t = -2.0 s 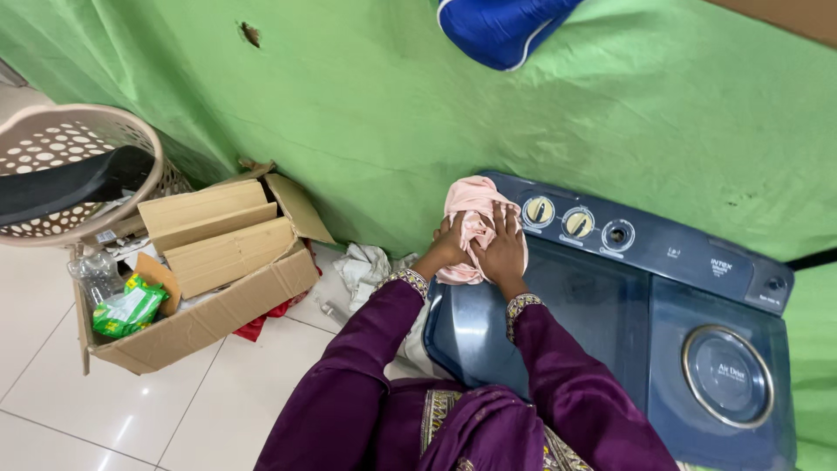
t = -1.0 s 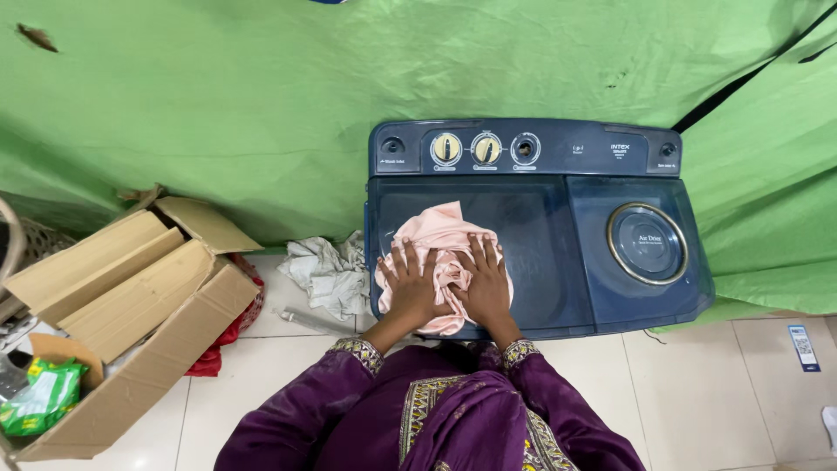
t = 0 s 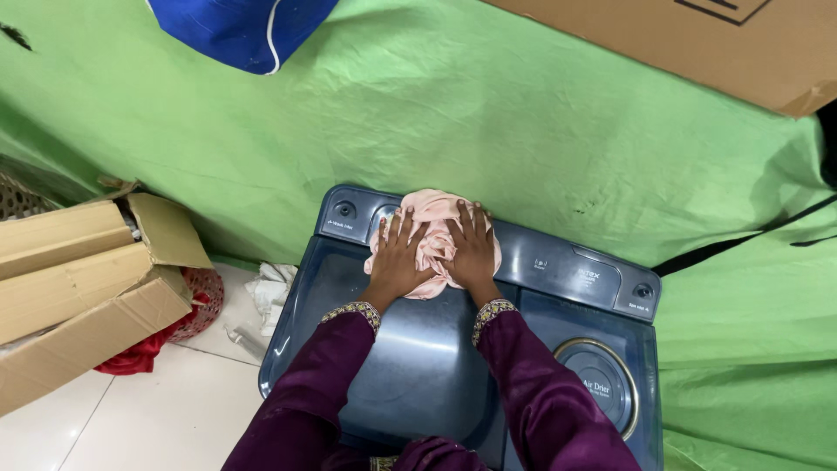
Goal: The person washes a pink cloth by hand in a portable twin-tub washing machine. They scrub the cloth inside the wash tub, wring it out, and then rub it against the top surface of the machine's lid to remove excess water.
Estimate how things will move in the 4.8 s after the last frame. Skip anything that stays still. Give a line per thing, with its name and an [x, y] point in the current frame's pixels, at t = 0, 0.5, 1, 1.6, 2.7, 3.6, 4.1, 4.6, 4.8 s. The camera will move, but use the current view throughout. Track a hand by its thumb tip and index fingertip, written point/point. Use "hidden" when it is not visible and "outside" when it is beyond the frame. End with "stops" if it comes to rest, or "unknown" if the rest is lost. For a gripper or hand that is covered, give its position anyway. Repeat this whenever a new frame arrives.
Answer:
pink cloth: [433, 241] [431, 316] [435, 393] [473, 377] [511, 367] [527, 262] [588, 282] [615, 280] [618, 277]
left hand: [438, 271]/[426, 220] [432, 356]/[421, 302] [431, 438]/[426, 379] [478, 419]/[467, 364] [529, 402]/[505, 359] [530, 288]/[523, 247] [595, 311]/[581, 271] [624, 301]/[619, 265] [626, 296]/[619, 261]
right hand: [435, 256]/[449, 221] [435, 332]/[448, 297] [438, 411]/[454, 373] [478, 391]/[490, 356] [520, 380]/[526, 342] [530, 279]/[542, 248] [595, 298]/[606, 267] [620, 292]/[642, 267] [621, 289]/[643, 263]

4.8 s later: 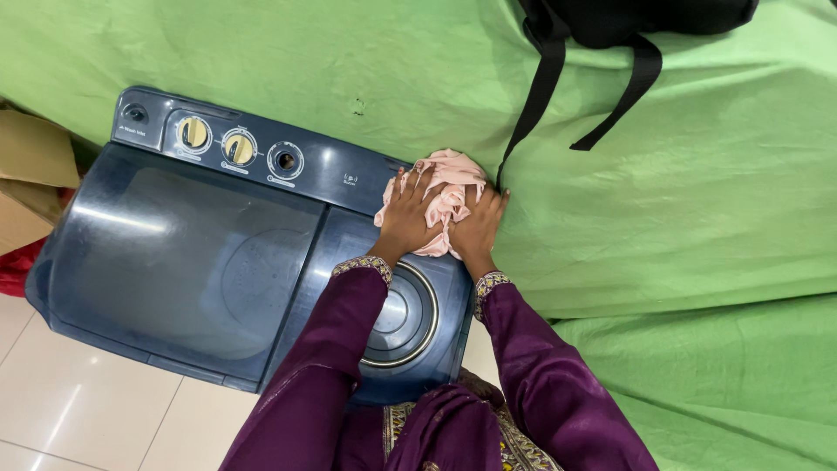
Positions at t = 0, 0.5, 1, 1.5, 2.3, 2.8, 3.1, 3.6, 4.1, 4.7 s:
pink cloth: [441, 199] [447, 223] [459, 257] [456, 324] [452, 302] [462, 244] [462, 238] [466, 282] [462, 317] [449, 351]
left hand: [447, 221]/[442, 182] [451, 256]/[449, 215] [463, 289]/[464, 253] [462, 359]/[476, 325] [461, 346]/[468, 308] [470, 273]/[480, 238] [472, 267]/[481, 233] [472, 316]/[484, 279] [466, 351]/[479, 318] [454, 393]/[471, 359]
right hand: [447, 213]/[470, 185] [455, 247]/[479, 220] [472, 274]/[476, 259] [450, 336]/[455, 315] [453, 323]/[455, 306] [468, 257]/[465, 253] [466, 248]/[466, 246] [460, 297]/[460, 283] [454, 327]/[454, 312] [450, 357]/[449, 343]

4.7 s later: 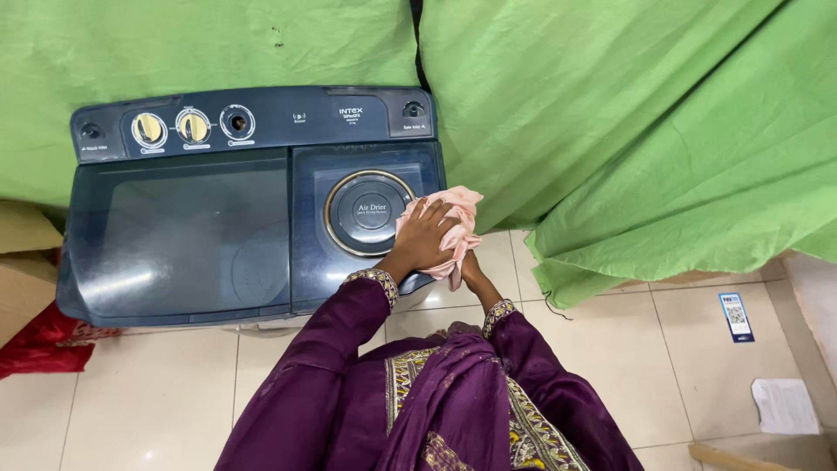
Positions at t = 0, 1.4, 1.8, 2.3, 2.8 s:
pink cloth: [442, 232] [372, 294] [282, 315] [342, 281] [352, 243]
left hand: [455, 253]/[459, 221] [336, 322]/[353, 302] [255, 329]/[262, 305] [320, 295]/[313, 267] [350, 272]/[353, 235]
right hand: [447, 242]/[444, 236] [369, 300]/[365, 295] [284, 329]/[283, 320] [378, 275]/[394, 255] [351, 281]/[365, 240]

